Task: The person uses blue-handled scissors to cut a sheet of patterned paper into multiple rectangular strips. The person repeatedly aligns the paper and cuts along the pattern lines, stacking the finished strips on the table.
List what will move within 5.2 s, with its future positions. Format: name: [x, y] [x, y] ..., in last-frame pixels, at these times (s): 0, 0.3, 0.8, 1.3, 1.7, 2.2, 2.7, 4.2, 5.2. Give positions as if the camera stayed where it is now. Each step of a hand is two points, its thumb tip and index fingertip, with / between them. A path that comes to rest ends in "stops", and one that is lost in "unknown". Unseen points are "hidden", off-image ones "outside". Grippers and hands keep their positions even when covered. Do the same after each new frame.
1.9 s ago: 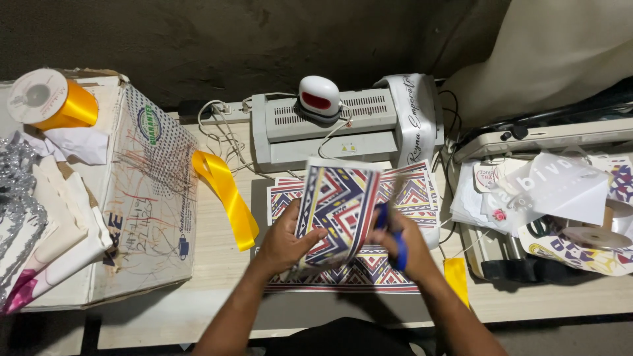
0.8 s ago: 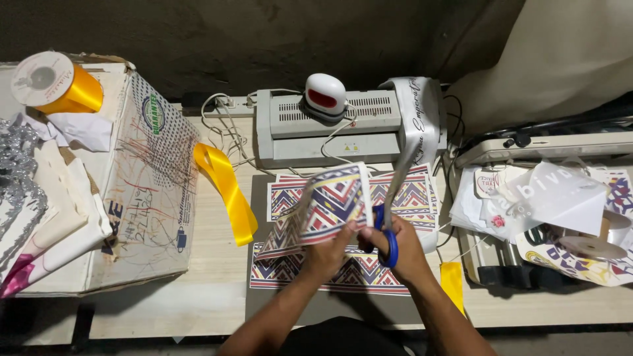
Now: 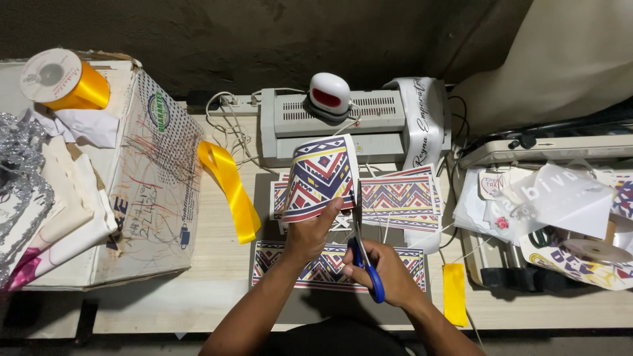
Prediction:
blue-handled scissors: [358, 240] [358, 240] [359, 237] [359, 236] [366, 230] [366, 229] [371, 224] [351, 239] [353, 236]
zigzag-patterned paper strip: [320, 180] [322, 180] [321, 179] [321, 180] [331, 192] [332, 193] [336, 199] [308, 178] [309, 181]
left hand: [339, 201]/[340, 192] [340, 202]/[341, 191] [341, 203]/[341, 194] [340, 203]/[341, 193] [350, 216]/[350, 205] [349, 215]/[349, 205] [355, 225]/[356, 215] [329, 196]/[334, 189] [331, 201]/[335, 193]
right hand: [344, 270]/[349, 265] [344, 270]/[350, 267] [345, 266]/[353, 273] [343, 265]/[352, 272] [348, 260]/[354, 262] [348, 254]/[357, 263] [352, 251]/[361, 258] [338, 275]/[343, 269] [338, 265]/[346, 272]

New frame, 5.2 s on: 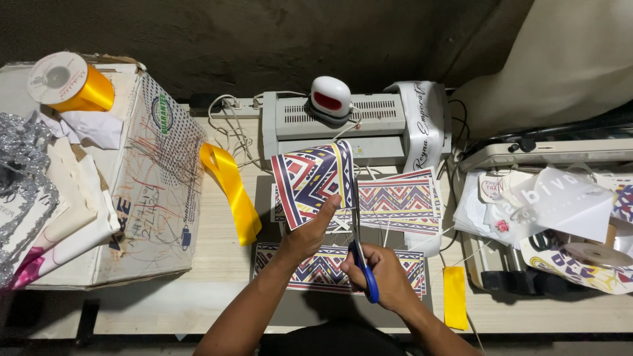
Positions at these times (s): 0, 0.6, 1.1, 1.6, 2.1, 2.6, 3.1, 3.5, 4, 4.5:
blue-handled scissors: [356, 237] [361, 234] [363, 234] [365, 229] [368, 227] [370, 225] [371, 232] stops
zigzag-patterned paper strip: [314, 181] [321, 183] [324, 187] [328, 195] [331, 199] [330, 200] [333, 192] [335, 198] stops
left hand: [336, 201]/[339, 194] [342, 212]/[344, 204] [345, 216]/[346, 208] [346, 220]/[350, 212] [349, 230]/[353, 223] [249, 216]/[311, 194] [331, 191]/[325, 174] [333, 209]/[330, 192] [333, 215]/[332, 195] [333, 216]/[331, 197]
right hand: [342, 266]/[349, 273] [344, 263]/[352, 267] [346, 258]/[354, 265] [347, 258]/[355, 264] [348, 251]/[357, 259] [353, 251]/[361, 259] [351, 253]/[360, 259] [352, 261]/[350, 250] stops

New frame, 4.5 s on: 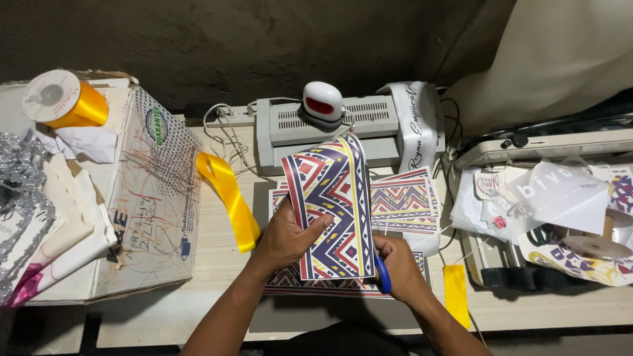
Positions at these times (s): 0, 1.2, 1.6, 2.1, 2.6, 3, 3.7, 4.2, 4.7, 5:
zigzag-patterned paper strip: [331, 206] [337, 212] [337, 208] [334, 217] [333, 214] [337, 224] [338, 222] [332, 193] [326, 204] [328, 204]
left hand: [329, 219]/[326, 200] [287, 164]/[331, 176] [333, 199]/[327, 184] [331, 214]/[332, 203] [330, 214]/[333, 205] [334, 225]/[337, 218] [323, 233]/[330, 214] [332, 181]/[324, 160] [322, 205]/[318, 181] [327, 215]/[328, 200]

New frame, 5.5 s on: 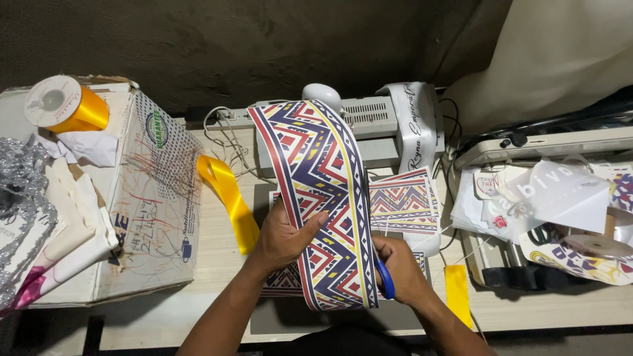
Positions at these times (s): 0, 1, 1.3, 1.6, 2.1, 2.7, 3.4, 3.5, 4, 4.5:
blue-handled scissors: [373, 240] [375, 236] [377, 239] [374, 240] [380, 244] [379, 243] [382, 235] [382, 235] [386, 222] [384, 220]
zigzag-patterned paper strip: [322, 203] [327, 194] [328, 196] [330, 202] [335, 201] [333, 201] [340, 208] [340, 208] [344, 215] [342, 214]
left hand: [325, 218]/[324, 204] [331, 227]/[333, 212] [326, 229]/[330, 212] [315, 179]/[322, 174] [327, 207]/[328, 193] [327, 210]/[328, 195] [334, 220]/[337, 208] [334, 221]/[335, 206] [339, 231]/[339, 212] [338, 232]/[337, 209]
right hand: [350, 268]/[346, 248] [351, 273]/[347, 246] [351, 262]/[347, 244] [351, 258]/[347, 242] [351, 271]/[349, 248] [352, 268]/[350, 249] [356, 259]/[352, 239] [357, 255]/[353, 238] [358, 253]/[355, 229] [359, 250]/[356, 232]

